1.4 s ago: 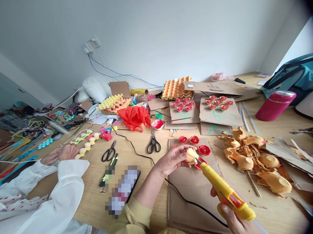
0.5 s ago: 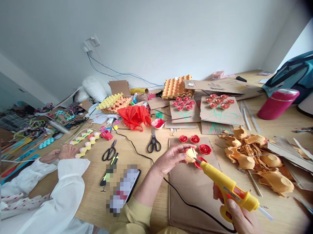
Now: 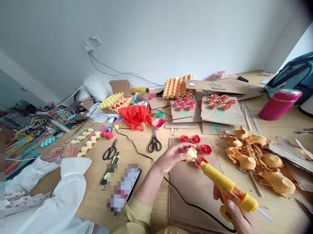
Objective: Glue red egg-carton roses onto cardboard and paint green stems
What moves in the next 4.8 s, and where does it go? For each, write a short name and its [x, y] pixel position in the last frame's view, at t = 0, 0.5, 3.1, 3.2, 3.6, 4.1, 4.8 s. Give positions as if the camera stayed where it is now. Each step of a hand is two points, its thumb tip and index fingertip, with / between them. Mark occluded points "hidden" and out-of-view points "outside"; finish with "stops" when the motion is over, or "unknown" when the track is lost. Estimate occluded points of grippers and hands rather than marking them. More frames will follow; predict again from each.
left hand: [190, 155]/[196, 147] [190, 155]/[195, 146] [184, 148]/[196, 149] [184, 148]/[196, 150] [184, 149]/[196, 148] [186, 152]/[196, 147] [187, 154]/[197, 146]

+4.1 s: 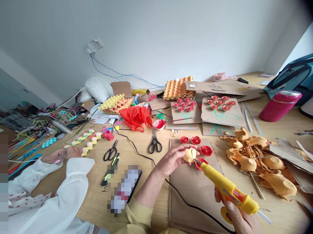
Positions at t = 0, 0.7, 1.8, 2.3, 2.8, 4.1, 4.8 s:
yellow hot glue gun: [229, 190] [227, 191] [240, 188] [243, 188] [242, 189] [251, 189] [236, 185]
red egg-carton rose: [190, 155] [191, 155] [178, 147] [186, 162] [187, 164] hidden [187, 167]
red egg-carton rose: [201, 164] [201, 164] [201, 164] [201, 164] [201, 164] [203, 161] [190, 146]
left hand: [186, 153]/[196, 148] [188, 155]/[197, 148] [183, 153]/[183, 142] [189, 170]/[191, 158] [191, 173]/[191, 162] [204, 167]/[204, 153] [188, 147]/[191, 141]
right hand: [224, 203]/[214, 198] [222, 202]/[214, 198] [239, 199]/[225, 195] [243, 198]/[226, 193] [242, 198]/[224, 194] [253, 199]/[227, 188] [240, 194]/[218, 186]

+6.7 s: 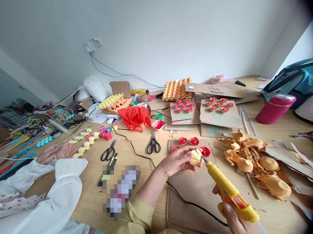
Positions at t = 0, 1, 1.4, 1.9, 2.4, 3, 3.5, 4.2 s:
yellow hot glue gun: [230, 192] [227, 192] [226, 193] [228, 192] [225, 193] [225, 192] [224, 192] [223, 191]
left hand: [193, 155]/[202, 152] [190, 153]/[200, 148] [188, 150]/[198, 148] [188, 149]/[199, 151] [187, 149]/[197, 150] [189, 149]/[197, 149] [193, 153]/[195, 149] [194, 154]/[196, 147]

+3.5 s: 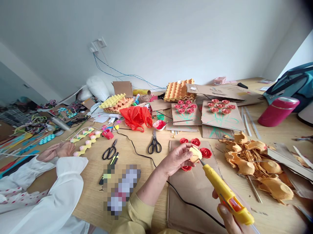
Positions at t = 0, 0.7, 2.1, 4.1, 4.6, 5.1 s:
yellow hot glue gun: [225, 194] [224, 193] [224, 191] [273, 205] hidden hidden
red egg-carton rose: [195, 154] [194, 153] [194, 154] [190, 155] [202, 166] [202, 166]
left hand: [195, 153]/[197, 149] [196, 155]/[198, 148] [196, 157]/[199, 148] [192, 162]/[195, 148] [205, 175]/[204, 163] [205, 176]/[204, 163]
right hand: [219, 205]/[214, 199] [217, 203]/[213, 198] [216, 202]/[213, 198] [280, 224]/[242, 200] unknown

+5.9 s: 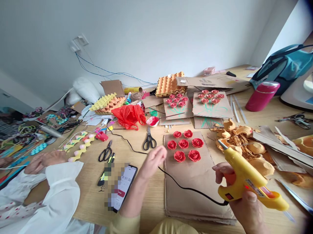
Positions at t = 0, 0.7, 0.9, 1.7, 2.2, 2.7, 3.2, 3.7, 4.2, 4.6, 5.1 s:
yellow hot glue gun: [245, 177] [249, 176] [248, 176] [242, 177] [242, 176] [238, 173] [226, 171] [208, 175] [196, 178] [188, 176] [187, 169]
left hand: [165, 148]/[163, 160] [82, 155]/[88, 155] unknown
right hand: [251, 192]/[222, 173] [252, 190]/[222, 170] [250, 190]/[221, 172] [245, 191]/[218, 176] [243, 188]/[214, 172] [241, 183]/[218, 169] [235, 174]/[213, 171] [213, 180]/[199, 175] [195, 189]/[185, 180] unknown

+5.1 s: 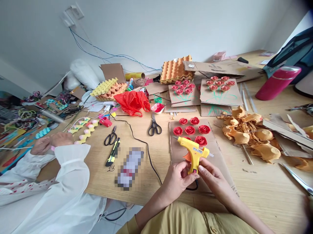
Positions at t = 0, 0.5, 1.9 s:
yellow hot glue gun: [194, 151] [179, 160] [153, 122]
left hand: [199, 175]/[194, 175] [183, 180]/[185, 180] [158, 124]/[155, 134]
right hand: [198, 167]/[190, 161] [182, 176]/[174, 167] [182, 168]/[178, 171]

